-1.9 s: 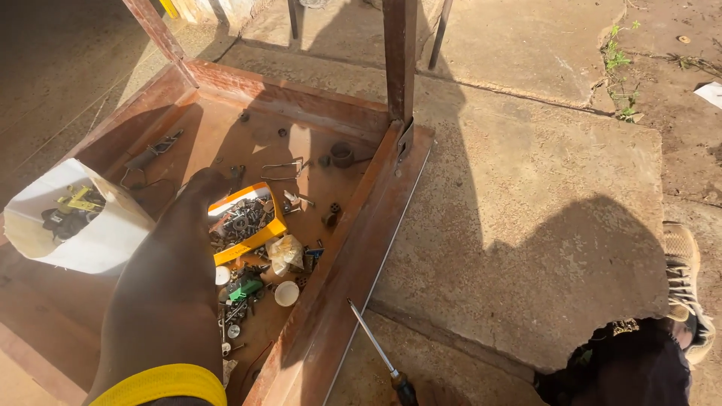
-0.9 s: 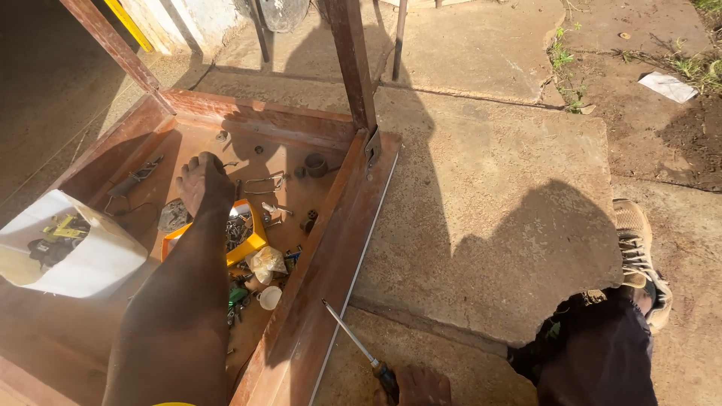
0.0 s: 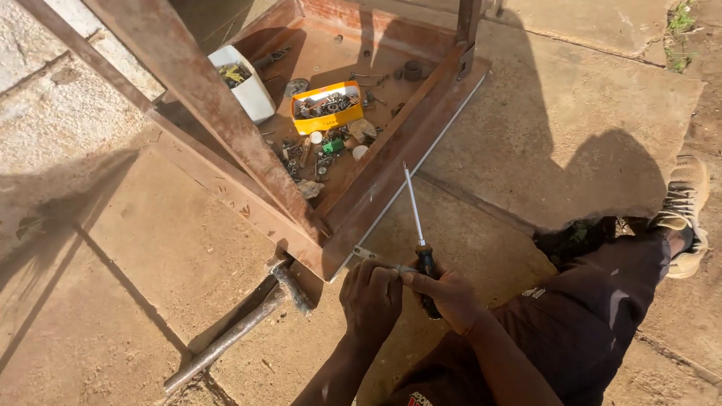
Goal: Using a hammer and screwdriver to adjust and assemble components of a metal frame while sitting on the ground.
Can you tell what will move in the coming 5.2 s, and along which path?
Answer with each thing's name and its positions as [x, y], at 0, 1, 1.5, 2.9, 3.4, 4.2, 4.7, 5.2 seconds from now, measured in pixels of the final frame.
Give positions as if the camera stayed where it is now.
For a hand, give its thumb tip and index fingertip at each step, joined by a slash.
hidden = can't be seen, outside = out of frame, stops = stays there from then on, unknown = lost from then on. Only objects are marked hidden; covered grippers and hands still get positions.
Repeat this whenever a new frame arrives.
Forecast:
black-handled screwdriver: [423, 246] [361, 281] [375, 287] [394, 288] [366, 299] stops
small flat metal bracket: [381, 261] [334, 251] [327, 252] [325, 255] [364, 271] [384, 280] [383, 285] [384, 294]
left hand: [396, 270]/[391, 278] [315, 261]/[319, 256] [309, 259]/[311, 255] [304, 269]/[307, 256] [337, 282]/[336, 271] [369, 301]/[364, 283] [363, 301]/[361, 283] [354, 303]/[367, 300]
right hand: [410, 279]/[409, 274] [400, 274]/[401, 257] [409, 275]/[411, 263] [424, 286]/[437, 272] [411, 276]/[414, 266] [413, 278]/[404, 265] [413, 283]/[405, 258] [412, 286]/[402, 269]

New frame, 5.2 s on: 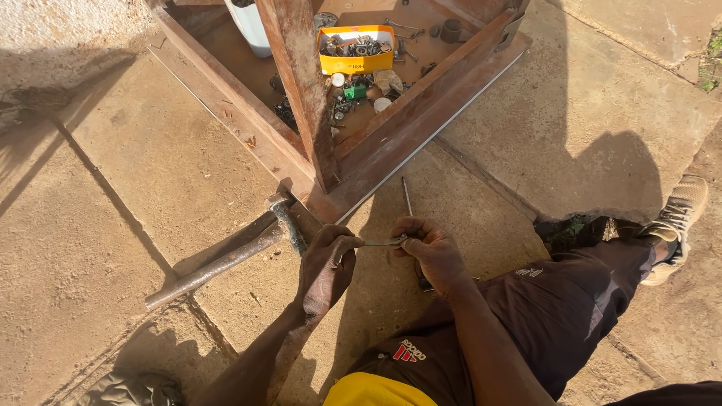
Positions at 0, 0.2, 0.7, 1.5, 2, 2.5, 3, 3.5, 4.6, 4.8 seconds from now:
ball-peen hammer: [230, 259] [230, 259] [230, 259] [230, 259] [230, 259] [230, 259] [235, 258] [296, 307] [485, 311] [492, 305]
small flat metal bracket: [379, 242] [380, 240] [377, 246] [373, 241] [375, 256] [367, 257] [368, 264] [368, 264] [396, 245] [454, 217]
left hand: [349, 245]/[363, 244] [350, 245]/[361, 246] [353, 251]/[360, 250] [360, 255]/[366, 257] [366, 265]/[365, 265] [357, 264]/[354, 257] [283, 248]/[269, 233] [309, 305]/[297, 291] [383, 251]/[381, 250] [439, 216]/[437, 216]
right hand: [406, 239]/[399, 221] [404, 242]/[398, 227] [401, 243]/[396, 229] [407, 238]/[405, 231] [414, 244]/[415, 238] [417, 246]/[430, 239] [441, 228]/[442, 226] [358, 326]/[361, 317] [504, 261]/[498, 249] [502, 264]/[493, 254]

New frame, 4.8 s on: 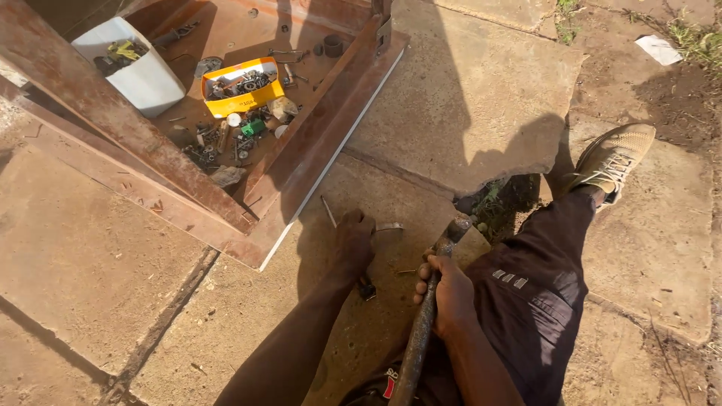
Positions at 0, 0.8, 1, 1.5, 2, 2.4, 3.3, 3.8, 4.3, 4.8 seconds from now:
ball-peen hammer: [429, 304] [419, 243] [406, 218] [413, 225] [407, 226] [411, 231] [446, 227] [453, 226] [439, 227] [430, 237]
small flat metal bracket: [385, 227] [384, 217] [384, 212] [384, 229] [378, 220] [383, 226] [381, 219] [385, 229] [387, 230] [384, 222]
right hand: [436, 258]/[428, 251] [435, 211]/[418, 224] [413, 212]/[413, 231] [419, 212]/[422, 236] [407, 216]/[423, 230] [411, 220]/[420, 244] [444, 226]/[451, 243] [446, 221]/[459, 230] [438, 231]/[432, 245] [425, 235]/[434, 244]

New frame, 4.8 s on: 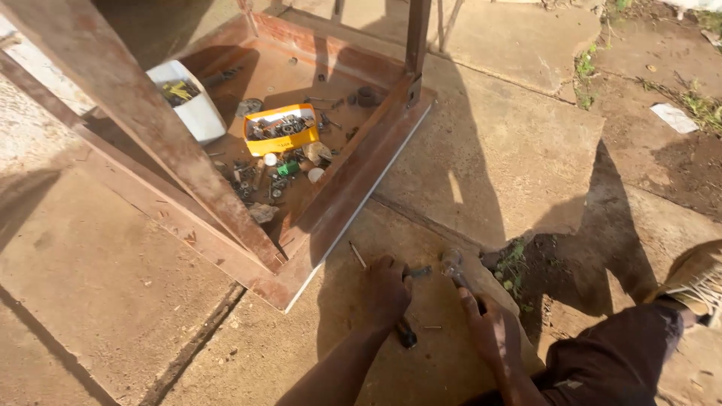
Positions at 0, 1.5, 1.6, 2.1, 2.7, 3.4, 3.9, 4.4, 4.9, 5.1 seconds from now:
ball-peen hammer: [472, 295] [460, 269] [459, 265] [462, 275] [461, 286] [457, 286] [442, 272] [440, 276] [445, 265] [457, 259]
small flat metal bracket: [416, 272] [396, 268] [396, 268] [396, 268] [397, 271] [392, 258] stops
left hand: [405, 276]/[402, 270] [374, 305]/[364, 302] [374, 299]/[363, 298] [371, 299]/[366, 295] [383, 285]/[377, 279] [387, 265]/[383, 263] [387, 269]/[385, 269] [391, 269]/[387, 270] stops
right hand: [461, 290]/[467, 300] [449, 263]/[453, 272] [446, 258]/[452, 270] [466, 263]/[475, 274] [451, 287]/[466, 280] [460, 265]/[452, 267] [434, 257]/[444, 249] [434, 257]/[445, 248] [436, 260]/[448, 252] [445, 248]/[455, 238]

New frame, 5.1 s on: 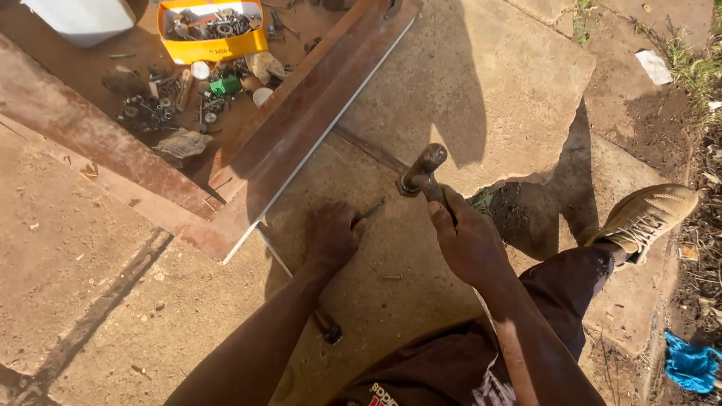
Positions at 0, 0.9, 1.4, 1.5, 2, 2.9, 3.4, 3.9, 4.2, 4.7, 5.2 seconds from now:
ball-peen hammer: [447, 217] [412, 222] [416, 242] [416, 247] [424, 252] [415, 249] stops
small flat metal bracket: [370, 211] [365, 188] [357, 192] [357, 200] [262, 228] [234, 220] [234, 224] [221, 218] [217, 219] [216, 221] [206, 213]
left hand: [367, 222]/[360, 220] [358, 207]/[355, 207] [343, 212]/[346, 201] [342, 214]/[346, 201] [240, 251]/[237, 246] [224, 228]/[204, 223] [219, 231]/[202, 230] [232, 229]/[210, 217] [228, 230]/[214, 216] stops
right hand: [438, 204]/[445, 189] [409, 229]/[429, 217] [417, 243]/[421, 234] [419, 248]/[422, 242] [431, 261]/[432, 254] [425, 262]/[426, 258] stops

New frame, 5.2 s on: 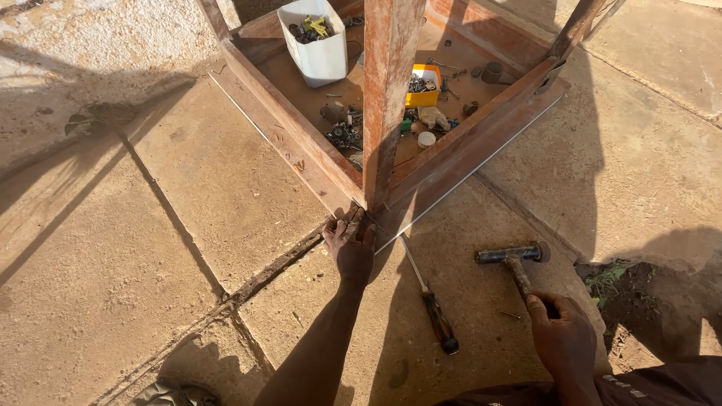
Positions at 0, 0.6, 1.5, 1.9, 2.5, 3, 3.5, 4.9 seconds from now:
ball-peen hammer: [525, 289] [524, 289] [528, 296] [582, 297] [546, 293] [538, 291] [528, 296] [536, 289]
small flat metal bracket: [360, 211] [357, 212] [377, 218] [461, 248] [492, 245] [491, 251] [487, 251] [497, 253]
left hand: [373, 230]/[364, 214] [373, 229]/[363, 214] [373, 229]/[364, 234] [453, 249]/[454, 242] [490, 246]/[494, 240] [478, 250]/[475, 247] stops
right hand: [533, 302]/[535, 300] [532, 301]/[535, 299] [523, 303]/[540, 307] [581, 287]/[567, 297] [555, 280]/[534, 299] [549, 281]/[531, 300] [537, 287]/[522, 307] [536, 280]/[524, 303]

